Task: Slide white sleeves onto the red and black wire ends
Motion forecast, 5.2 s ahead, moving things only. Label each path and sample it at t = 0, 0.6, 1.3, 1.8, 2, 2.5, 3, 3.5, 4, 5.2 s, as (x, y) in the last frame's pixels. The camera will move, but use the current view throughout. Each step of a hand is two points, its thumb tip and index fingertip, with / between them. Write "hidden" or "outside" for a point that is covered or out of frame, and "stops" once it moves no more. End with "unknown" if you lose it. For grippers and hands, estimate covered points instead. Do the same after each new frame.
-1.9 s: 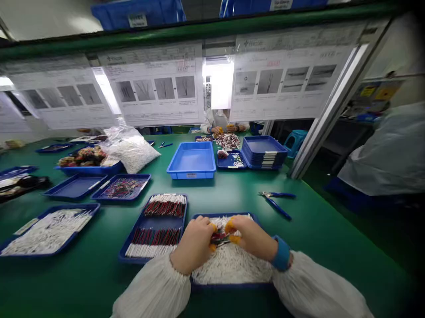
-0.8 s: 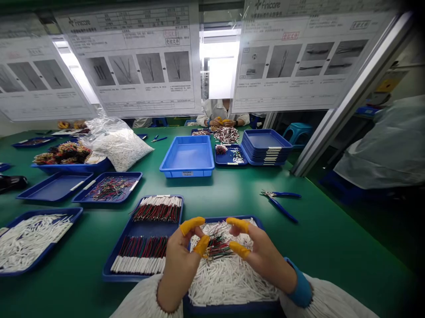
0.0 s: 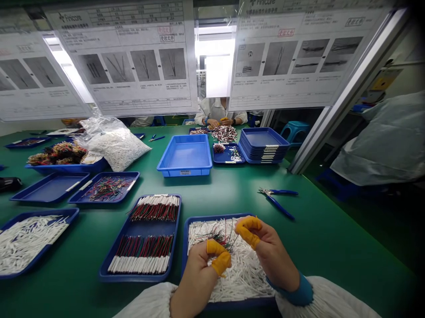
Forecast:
small bunch of red and black wires: (230, 241) (234, 249) (235, 255) (226, 245) (227, 245) (228, 243) (229, 246) (229, 239) (233, 240) (235, 247)
few white sleeves: hidden hidden hidden hidden (237, 245) (240, 238) (235, 239) (240, 229) (248, 221) (245, 226)
left hand: (231, 256)/(230, 265) (233, 263)/(231, 278) (230, 268)/(231, 283) (228, 256)/(228, 268) (229, 256)/(229, 268) (227, 253)/(229, 261) (228, 257)/(232, 244) (227, 255)/(231, 251) (226, 258)/(230, 262) (231, 261)/(234, 271)
right hand: (237, 229)/(238, 230) (237, 232)/(237, 234) (239, 232)/(238, 235) (240, 251)/(237, 253) (241, 254)/(237, 254) (240, 242)/(241, 244) (232, 247)/(231, 245) (237, 230)/(239, 220) (250, 218)/(253, 211) (247, 223)/(245, 217)

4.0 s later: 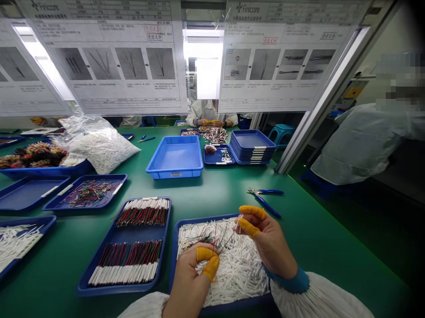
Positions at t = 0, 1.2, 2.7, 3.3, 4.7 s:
small bunch of red and black wires: (223, 242) (224, 249) (226, 255) (225, 257) (220, 246)
few white sleeves: (238, 222) (235, 227) (235, 227) (236, 224) (219, 251)
left hand: (216, 261)/(220, 265) (221, 264)/(224, 274) (221, 272)/(224, 283) (222, 272)/(224, 283) (223, 264)/(228, 267)
right hand: (239, 219)/(242, 212) (236, 224)/(234, 218) (237, 224)/(238, 214) (239, 220)/(235, 216) (219, 250)/(217, 256)

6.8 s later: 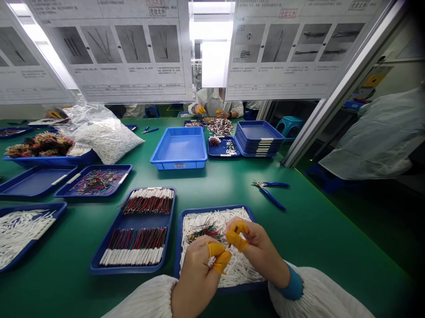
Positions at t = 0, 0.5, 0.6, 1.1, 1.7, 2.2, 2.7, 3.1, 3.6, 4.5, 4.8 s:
small bunch of red and black wires: (226, 246) (227, 243) (222, 242) (136, 251) hidden hidden hidden hidden hidden hidden hidden
small bunch of red and black wires: hidden hidden hidden hidden hidden (207, 236) (216, 234) (217, 230) (220, 231) (228, 243) (228, 244)
left hand: (225, 254)/(229, 263) (226, 253)/(227, 257) (216, 256)/(219, 256) (134, 271)/(143, 262) (184, 248)/(192, 244) (189, 234)/(198, 235) (217, 242)/(218, 236) (222, 245)/(221, 250) (221, 246)/(218, 257) (227, 259)/(223, 272) (226, 261)/(223, 276)
right hand: (228, 238)/(235, 246) (237, 231)/(235, 234) (236, 232)/(233, 234) (224, 241)/(218, 239) (223, 240)/(207, 239) (222, 237)/(212, 234) (218, 237)/(215, 231) (217, 237)/(215, 233) (230, 222)/(229, 226) (230, 225)/(229, 226) (230, 227)/(231, 229)

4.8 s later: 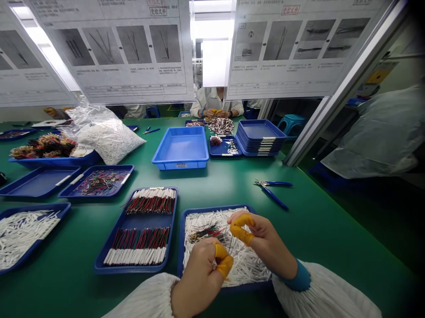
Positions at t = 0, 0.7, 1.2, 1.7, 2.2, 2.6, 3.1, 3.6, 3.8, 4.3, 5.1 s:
small bunch of red and black wires: (232, 245) (223, 232) (221, 230) (223, 231) (231, 241) (232, 241) (224, 235) (225, 234) (224, 234) (226, 236) (229, 245)
few white sleeves: hidden hidden (234, 228) (239, 221) (242, 216) (240, 219) (243, 216) (243, 215) (242, 217) (240, 218) (231, 233)
left hand: (229, 261)/(227, 277) (227, 246)/(225, 259) (226, 245)/(231, 243) (225, 246)/(230, 245) (230, 256)/(234, 263) (230, 259)/(234, 267) (224, 250)/(229, 253) (223, 248)/(227, 253) (223, 248)/(227, 253) (227, 253)/(232, 259) (230, 260)/(235, 268)
right hand: (233, 227)/(234, 229) (242, 240)/(238, 244) (229, 237)/(229, 227) (239, 219)/(238, 208) (244, 214)/(245, 205) (241, 218)/(241, 206) (243, 216)/(244, 205) (244, 214)/(245, 205) (244, 216)/(244, 206) (241, 218)/(238, 209) (233, 239)/(226, 224)

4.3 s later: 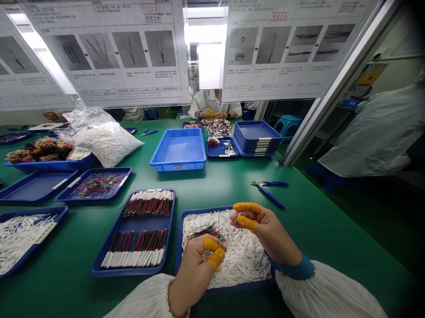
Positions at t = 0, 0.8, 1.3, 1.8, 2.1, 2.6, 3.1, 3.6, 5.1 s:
small bunch of red and black wires: (222, 236) (225, 244) (223, 234) (222, 233) (223, 234) (222, 229) (222, 230) (222, 233) (222, 243)
few white sleeves: (236, 217) (227, 233) (222, 241) (221, 242) (223, 243) (223, 240) (222, 239) (222, 242) hidden
left hand: (223, 252)/(228, 258) (226, 259)/(231, 267) (227, 251)/(231, 256) (227, 253)/(228, 255) (227, 252)/(227, 262) (224, 247)/(226, 248) (222, 246)/(225, 250) (223, 249)/(225, 252) (226, 257)/(230, 272)
right hand: (237, 217)/(234, 209) (228, 238)/(222, 224) (221, 241)/(217, 241) (219, 249)/(225, 247) (221, 241)/(220, 242) (224, 235)/(227, 242) (223, 241)/(226, 236) (222, 244)/(223, 239) (227, 239)/(230, 246)

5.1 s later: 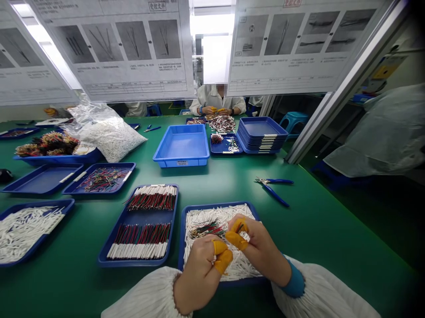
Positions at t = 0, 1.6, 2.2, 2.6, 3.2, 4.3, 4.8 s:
small bunch of red and black wires: (226, 238) (127, 252) hidden hidden hidden hidden hidden
small bunch of red and black wires: hidden hidden hidden (205, 228) (218, 237) (227, 219) (229, 228)
left hand: (230, 252)/(233, 267) (128, 263)/(133, 258) (122, 267)/(126, 254) (122, 266)/(129, 254) (219, 250)/(228, 250) (224, 236)/(226, 248) (228, 244)/(232, 250)
right hand: (231, 234)/(234, 242) (245, 249)/(238, 238) (210, 229)/(202, 223) (211, 222)/(201, 223) (248, 249)/(238, 247) (241, 208)/(238, 210) (240, 214)/(236, 211)

